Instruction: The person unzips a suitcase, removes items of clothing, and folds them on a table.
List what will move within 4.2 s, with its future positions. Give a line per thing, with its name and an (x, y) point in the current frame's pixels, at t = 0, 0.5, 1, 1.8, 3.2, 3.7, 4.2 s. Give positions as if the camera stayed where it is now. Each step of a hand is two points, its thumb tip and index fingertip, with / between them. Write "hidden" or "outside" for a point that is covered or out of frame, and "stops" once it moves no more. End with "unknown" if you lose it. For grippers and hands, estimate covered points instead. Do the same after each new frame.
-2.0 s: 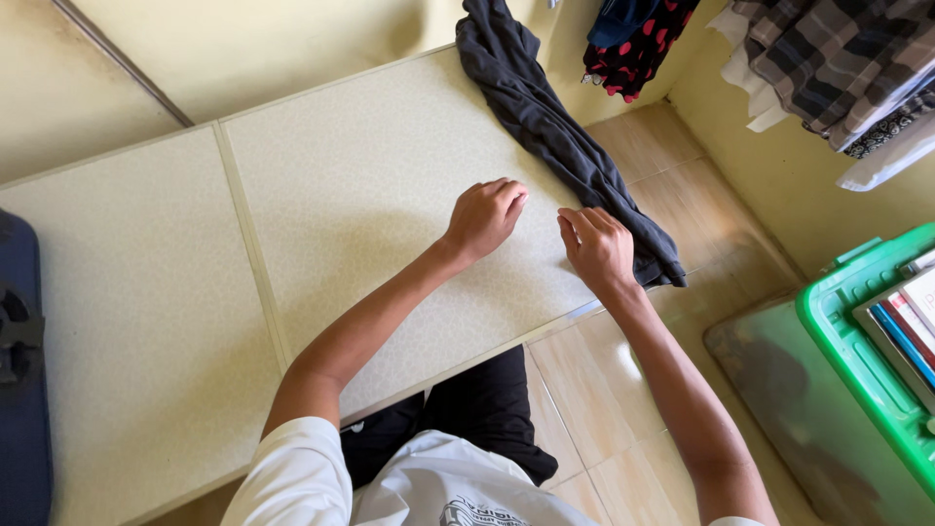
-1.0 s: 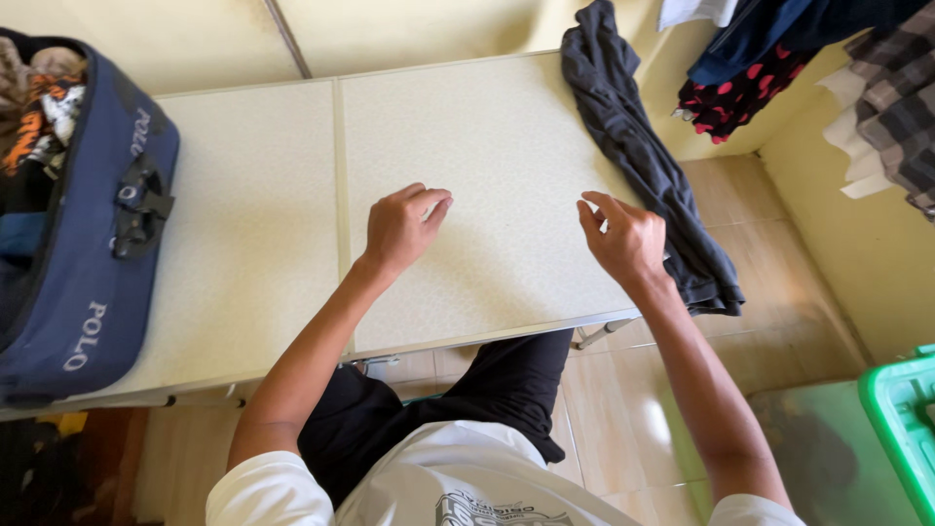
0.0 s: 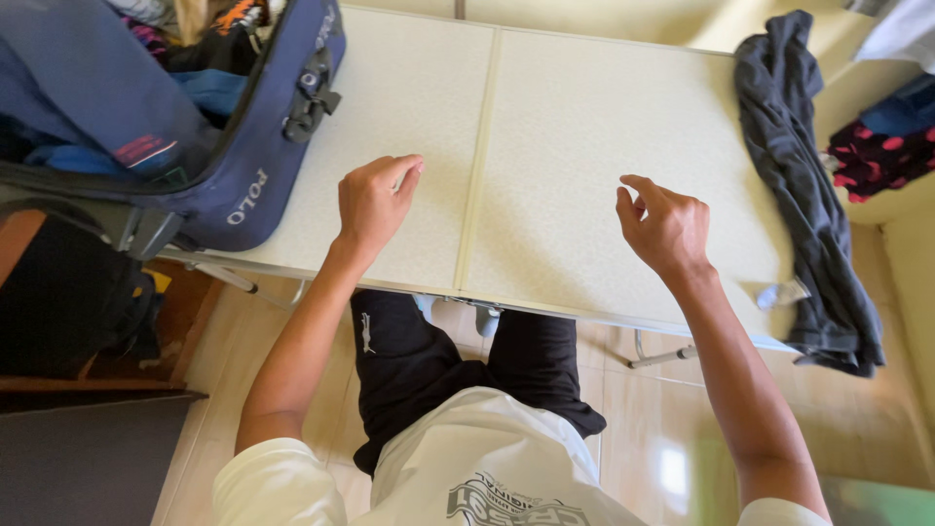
black shirt with orange and white print: (241, 26) (241, 26) (241, 26) (276, 32) outside outside (514, 120)
left hand: (418, 167)/(418, 163) (337, 184)/(333, 178) (281, 193)/(270, 180) (247, 82)/(227, 63) outside outside (408, 105)/(399, 81)
right hand: (625, 191)/(625, 183) (545, 173)/(546, 170) (475, 128)/(475, 125) (313, 39)/(309, 8) outside outside (518, 29)/(531, 15)

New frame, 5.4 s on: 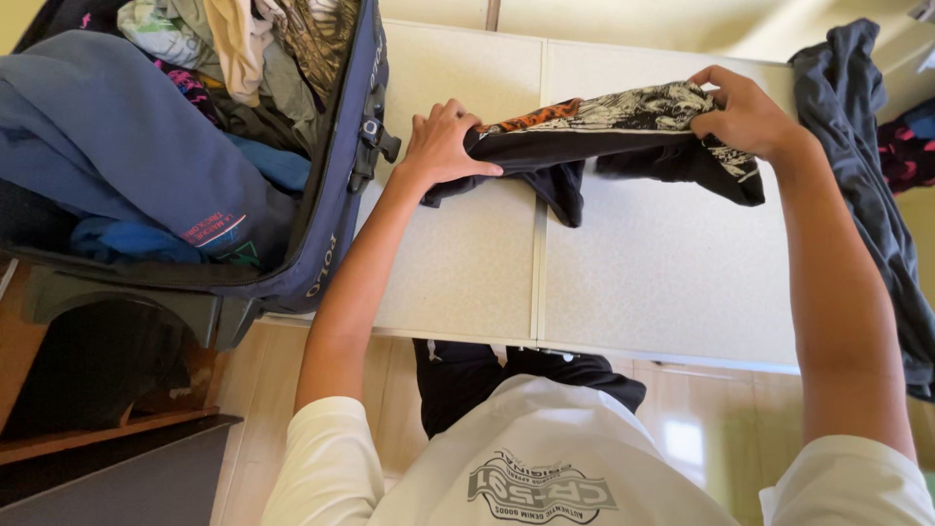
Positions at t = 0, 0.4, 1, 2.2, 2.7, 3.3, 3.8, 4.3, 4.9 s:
black shirt with orange and white print: (606, 129) (611, 163) (680, 189) (821, 196) (918, 172) outside outside (931, 141) outside
left hand: (497, 177)/(479, 128) (563, 212)/(587, 111) (632, 193)/(629, 171) (700, 187)/(715, 174) (760, 131)/(778, 130) (863, 35)/(854, 34) outside (873, 38)/(912, 35) (917, 36)/outside
right hand: (700, 128)/(688, 92) (684, 171)/(652, 135) (744, 222)/(734, 181) outside outside outside outside outside outside

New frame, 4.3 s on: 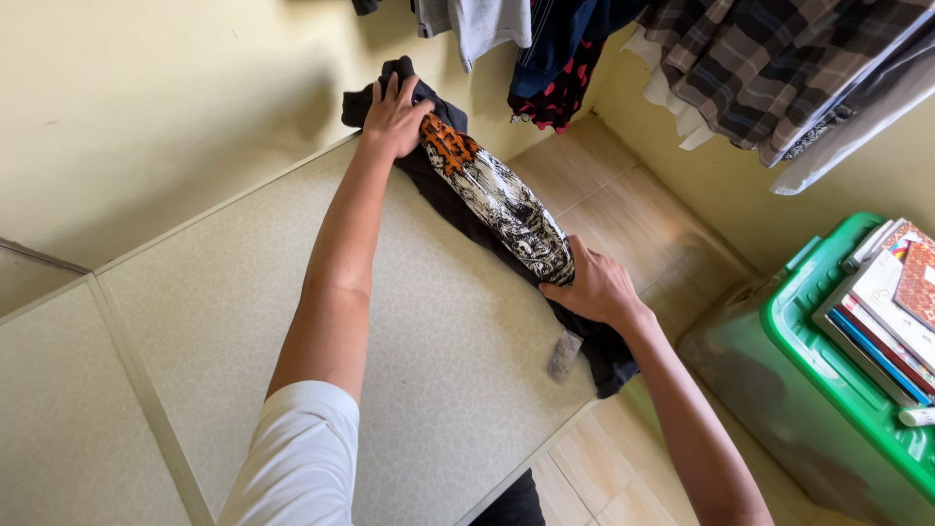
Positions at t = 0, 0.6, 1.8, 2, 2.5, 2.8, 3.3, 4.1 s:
left hand: (398, 129)/(429, 107) (420, 123)/(449, 88) (515, 216)/(527, 187) (518, 225)/(540, 199) (511, 229)/(537, 203) (541, 223)/(541, 197) (561, 259)/(543, 210) (534, 274)/(519, 224)
right hand: (544, 291)/(567, 250) (529, 283)/(557, 236) (611, 330)/(617, 266) (591, 321)/(612, 262) (605, 293)/(606, 285) (645, 330)/(643, 321) (567, 289)/(596, 248) (583, 306)/(607, 272)

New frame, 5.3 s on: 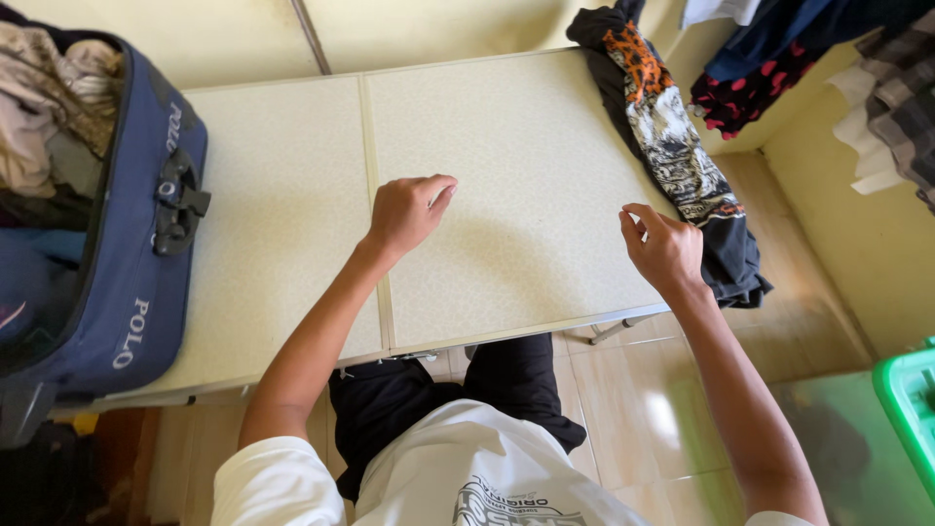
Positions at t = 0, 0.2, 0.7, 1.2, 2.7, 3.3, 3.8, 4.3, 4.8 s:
beige patterned garment: (51, 102) (51, 102) (51, 102) (51, 102) (51, 102) outside outside outside outside
left hand: (453, 189)/(453, 186) (423, 187)/(423, 184) (358, 205)/(358, 204) (299, 224)/(301, 226) (64, 162)/(29, 121) (95, 171)/(48, 115) (54, 131)/(21, 113) outside (63, 147)/(64, 148)
right hand: (624, 215)/(628, 213) (604, 202)/(609, 201) (564, 173)/(564, 166) (502, 155)/(501, 148) (118, 89)/(94, 61) (98, 123)/(85, 83) (82, 96)/(69, 50) (95, 105)/(72, 22) (118, 109)/(67, 39)

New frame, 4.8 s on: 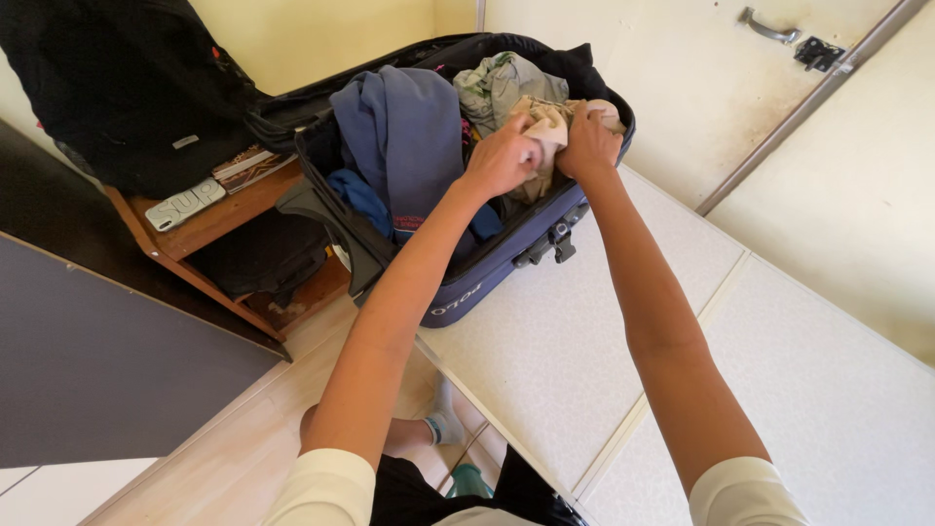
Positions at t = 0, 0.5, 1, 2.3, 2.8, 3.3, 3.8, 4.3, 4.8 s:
beige patterned garment: (552, 131) (530, 138) (544, 135) (636, 237) (696, 312) (691, 335) (723, 386) (785, 465) (828, 506)
left hand: (526, 169)/(528, 171) (496, 99)/(495, 126) (526, 156)/(522, 136) (573, 174)/(576, 158) (616, 203)/(617, 184) (648, 230)/(650, 215) (671, 272)/(674, 266) (692, 320)/(693, 318) (710, 452)/(745, 406)
right hand: (563, 156)/(588, 100) (566, 132)/(569, 107) (555, 133)/(573, 112) (677, 291)/(665, 212) (684, 348)/(694, 260) (709, 431)/(749, 356) (736, 487)/(784, 461) outside outside

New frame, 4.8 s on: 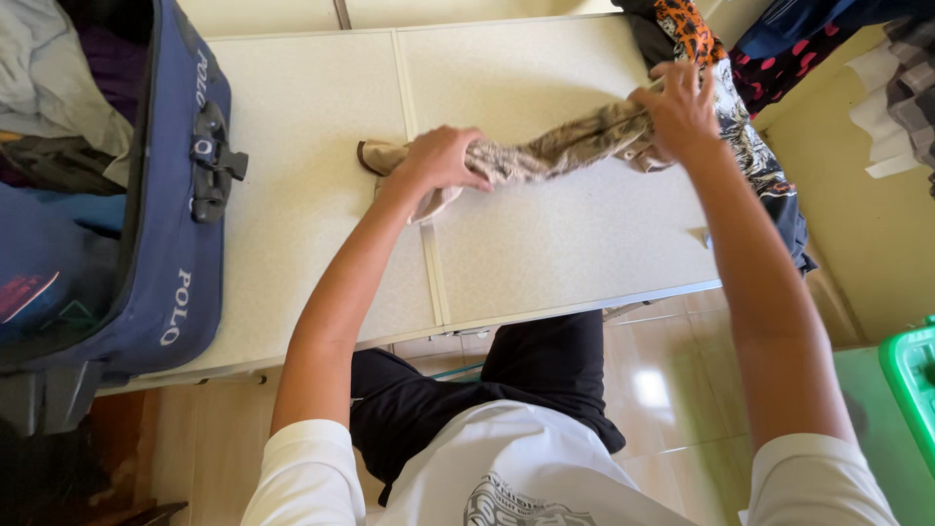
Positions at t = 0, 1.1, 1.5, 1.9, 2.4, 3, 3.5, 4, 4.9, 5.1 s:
beige patterned garment: (552, 150) (588, 169) (591, 170) (606, 140) (599, 147) (608, 89) (678, 89) (716, 89) (723, 71) (717, 86)
left hand: (490, 195)/(482, 143) (562, 175)/(571, 166) (582, 130)/(575, 136) (627, 79)/(575, 76) (603, 75)/(586, 74) outside outside outside outside outside
right hand: (649, 147)/(635, 102) (622, 137)/(608, 105) (621, 113)/(622, 85) (606, 134)/(635, 126) (613, 128)/(627, 107) (642, 136)/(628, 115) (758, 177)/(735, 155) (805, 184)/(793, 149) (778, 140)/(775, 152) (781, 145)/(777, 153)

